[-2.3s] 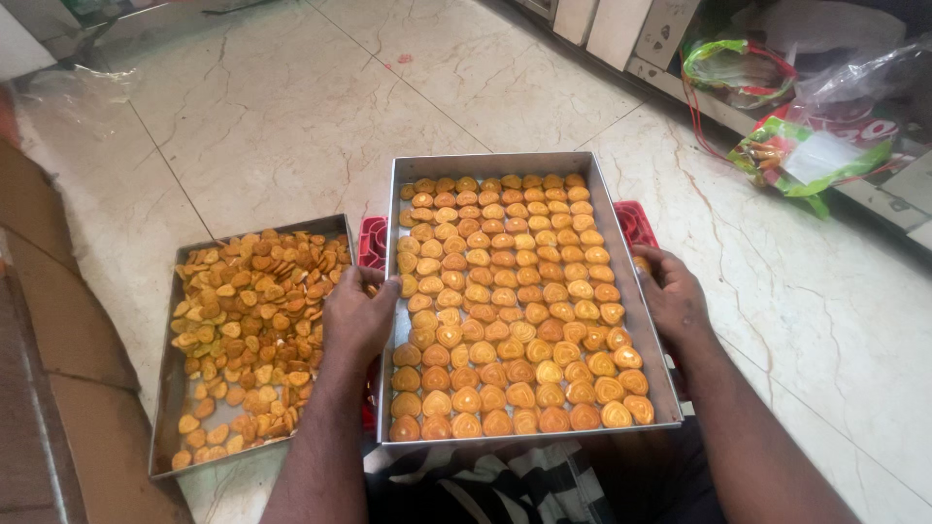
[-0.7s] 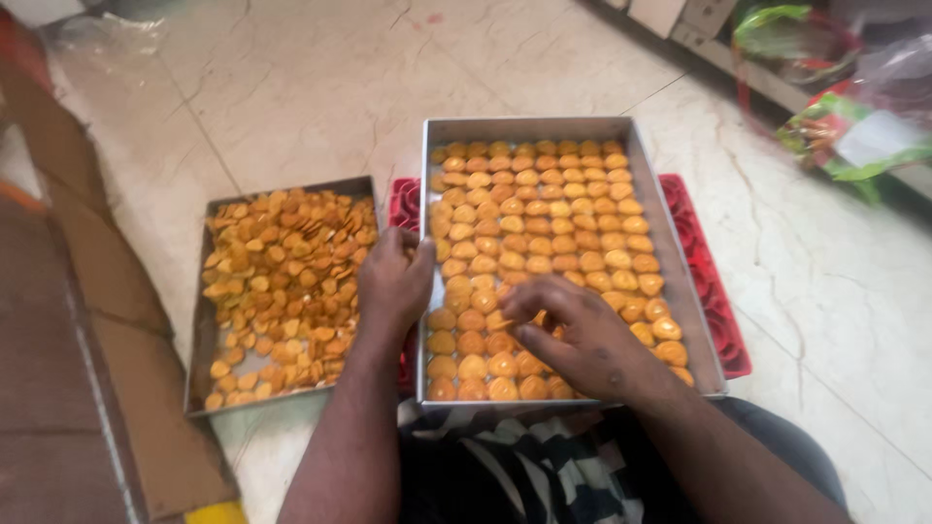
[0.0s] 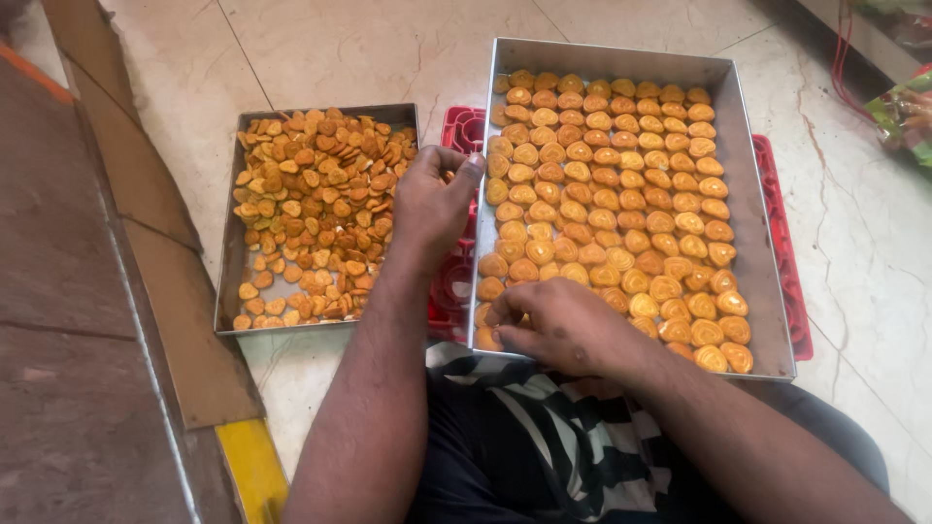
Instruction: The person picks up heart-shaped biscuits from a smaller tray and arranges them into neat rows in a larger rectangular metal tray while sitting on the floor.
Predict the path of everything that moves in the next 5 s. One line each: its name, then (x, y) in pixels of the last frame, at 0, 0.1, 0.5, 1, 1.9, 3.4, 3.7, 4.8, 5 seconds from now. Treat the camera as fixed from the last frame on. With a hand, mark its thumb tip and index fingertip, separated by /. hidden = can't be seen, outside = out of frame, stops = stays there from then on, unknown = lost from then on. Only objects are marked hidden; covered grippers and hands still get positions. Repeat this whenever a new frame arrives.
small handful of heart biscuits: (449, 175) (451, 176) (457, 182) (515, 246) (484, 217) hidden hidden (471, 247) (475, 247)
heart-shaped biscuit: hidden hidden hidden hidden hidden (579, 278) (554, 333) hidden hidden
left hand: (476, 162)/(466, 175) (467, 162)/(461, 157) (465, 180)/(456, 150) (553, 245)/(534, 225) (515, 201)/(506, 204) (576, 283)/(589, 266) (503, 195)/(502, 197) (448, 176)/(471, 189) (446, 179)/(478, 191)
right hand: (500, 333)/(499, 323) (500, 335)/(498, 323) (503, 327)/(499, 309) (538, 279)/(545, 247) (541, 330)/(539, 313) (594, 276)/(565, 257) (562, 329)/(559, 317) (560, 344)/(555, 333) (555, 334)/(549, 319)

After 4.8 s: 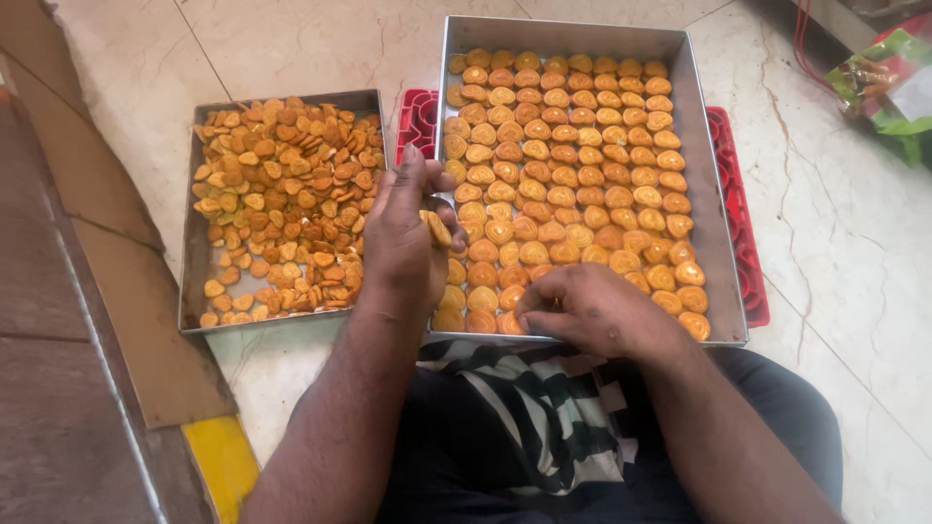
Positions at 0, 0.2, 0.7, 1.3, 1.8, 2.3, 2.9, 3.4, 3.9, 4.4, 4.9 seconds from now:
small handful of heart biscuits: (434, 229) (438, 228) hidden hidden (496, 259) (531, 265) hidden hidden hidden hidden hidden
left hand: (405, 155)/(433, 168) (404, 158)/(440, 170) (476, 191)/(513, 206) (497, 196)/(502, 214) (480, 190)/(503, 202) (462, 202)/(523, 184) (442, 194)/(499, 191) (411, 163)/(403, 163) (387, 146)/(380, 152) (426, 224)/(412, 206) (501, 236)/(479, 231)
right hand: (528, 323)/(525, 312) (523, 313)/(518, 299) (533, 276)/(531, 259) (553, 311)/(553, 306) (553, 319)/(551, 306) (533, 293)/(541, 249) (622, 256)/(610, 239) (580, 307)/(579, 293) (583, 310)/(584, 301) (721, 212)/(687, 182) (629, 250)/(641, 243)

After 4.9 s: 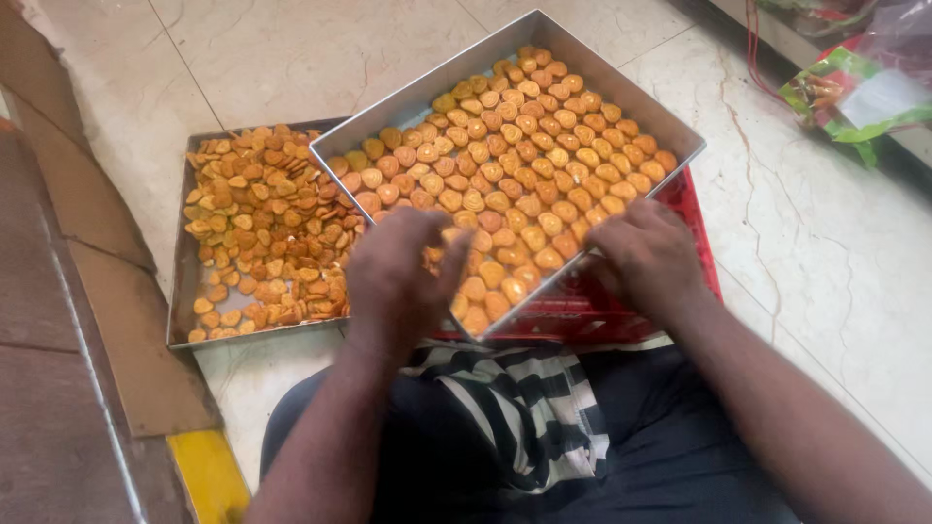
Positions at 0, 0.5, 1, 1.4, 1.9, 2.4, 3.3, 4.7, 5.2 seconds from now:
large rectangular metal tray: (510, 172) (528, 165) (529, 169) (507, 178) (515, 174) (526, 175) stops
handful of heart biscuits: hidden hidden hidden hidden hidden hidden (218, 269) (447, 208) (401, 177)
heart-shaped biscuit: hidden hidden hidden hidden hidden hidden hidden (469, 234) (469, 258)
left hand: (465, 236)/(446, 231) (482, 285)/(487, 272) (413, 203)/(396, 201) (382, 180)/(369, 189) (293, 246)/(263, 227) (296, 265)/(269, 259) (181, 238)/(204, 242) (419, 166)/(439, 178) (379, 134)/(394, 148)
right hand: (587, 255)/(596, 248) (600, 263)/(619, 252) (583, 377)/(588, 338) (611, 270)/(618, 259) (503, 330)/(546, 321) (506, 325)/(541, 314) (508, 320)/(542, 311) (490, 239)/(482, 235) (458, 290)/(459, 282)

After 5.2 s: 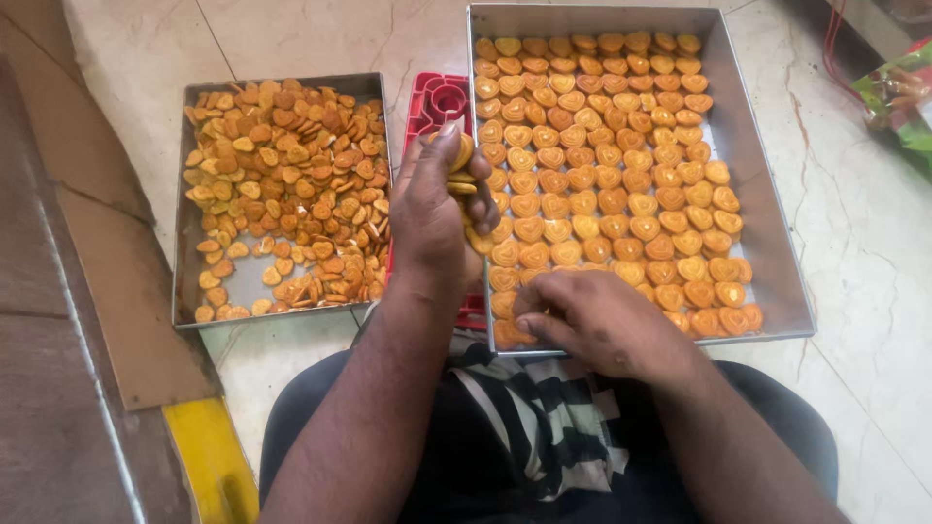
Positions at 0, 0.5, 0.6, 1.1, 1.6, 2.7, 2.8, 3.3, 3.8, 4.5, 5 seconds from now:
handful of heart biscuits: (463, 183) (464, 187) (459, 188) (444, 184) (449, 183) (494, 195) (500, 220) (464, 201) (456, 196) (474, 202) (578, 266)
heart-shaped biscuit: (539, 281) (535, 304) (537, 302) hidden hidden hidden hidden hidden hidden hidden hidden
heart-shaped biscuit: hidden hidden hidden hidden hidden (508, 155) (531, 176) (551, 292) (535, 328) stops
left hand: (440, 130)/(456, 148) (443, 132)/(457, 149) (439, 130)/(450, 147) (417, 134)/(439, 149) (424, 130)/(443, 145) (498, 154)/(516, 141) (515, 168)/(539, 154) (484, 143)/(483, 162) (463, 135)/(461, 153) (436, 120)/(495, 145) (632, 314)/(596, 209)
right hand: (523, 316)/(519, 302) (544, 303)/(532, 291) (547, 310)/(543, 292) (528, 325)/(523, 306) (514, 328)/(514, 323) (526, 292)/(523, 279) (550, 259)/(553, 229) (569, 284)/(547, 263) (553, 329)/(542, 311) (543, 312)/(540, 283) (590, 268)/(593, 243)

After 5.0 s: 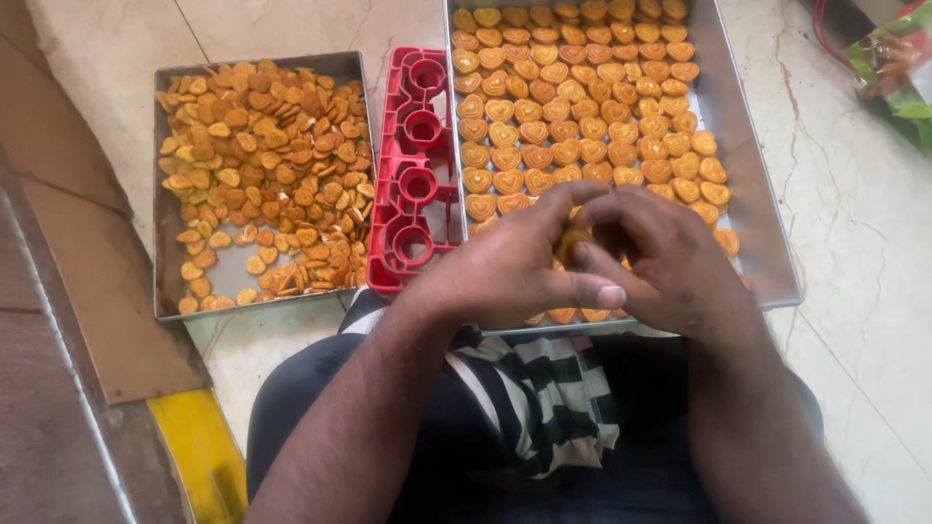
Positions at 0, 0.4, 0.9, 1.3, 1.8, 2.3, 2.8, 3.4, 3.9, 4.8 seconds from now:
handful of heart biscuits: (571, 245) (553, 236) (532, 225) (516, 217) hidden hidden hidden hidden (526, 228) (589, 222)
heart-shaped biscuit: hidden hidden hidden hidden hidden (640, 232) (600, 301) (595, 305) (598, 303) hidden
left hand: (627, 293)/(590, 184) (572, 190)/(547, 171) (557, 175)/(539, 173) (534, 146)/(537, 178) (581, 180)/(590, 185) (550, 148)/(571, 173) (561, 163)/(557, 175) (541, 149)/(556, 176) (491, 136)/(560, 170) (620, 225)/(579, 178)
right hand: (584, 247)/(587, 220) (608, 266)/(599, 254) (581, 308)/(576, 299) (580, 314)/(566, 298) (568, 270)/(575, 220) (657, 204)/(646, 184) (628, 300)/(602, 280) (616, 309)/(598, 289) (616, 292)/(605, 276) (615, 272)/(602, 235)

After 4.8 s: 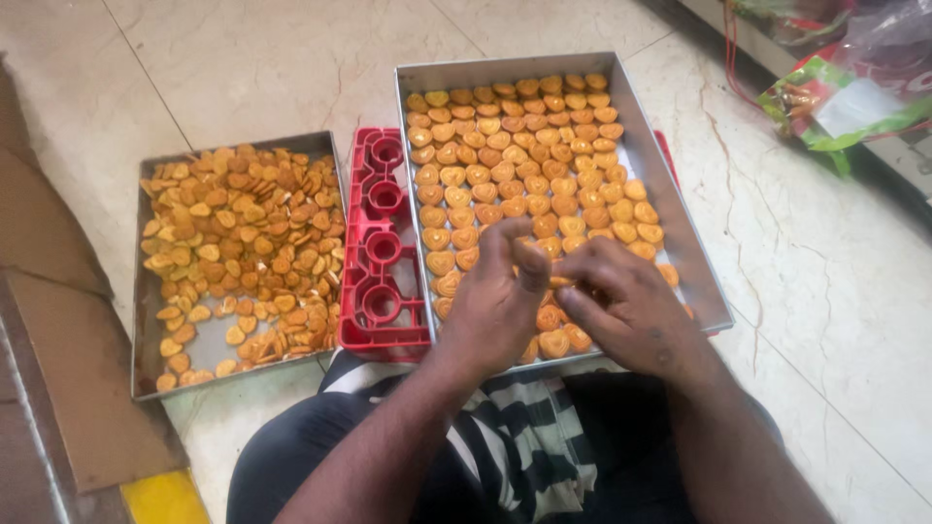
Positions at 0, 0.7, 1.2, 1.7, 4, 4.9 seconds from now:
handful of heart biscuits: (527, 259) hidden hidden (532, 319) hidden hidden
left hand: (544, 261)/(521, 221) (548, 354)/(504, 323) (518, 293)/(490, 294) (470, 223)/(525, 235) unknown
right hand: (559, 302)/(546, 269) (587, 305)/(583, 291) (581, 321)/(581, 312) (539, 355)/(543, 307) (476, 391)/(489, 298) (736, 294)/(775, 233)

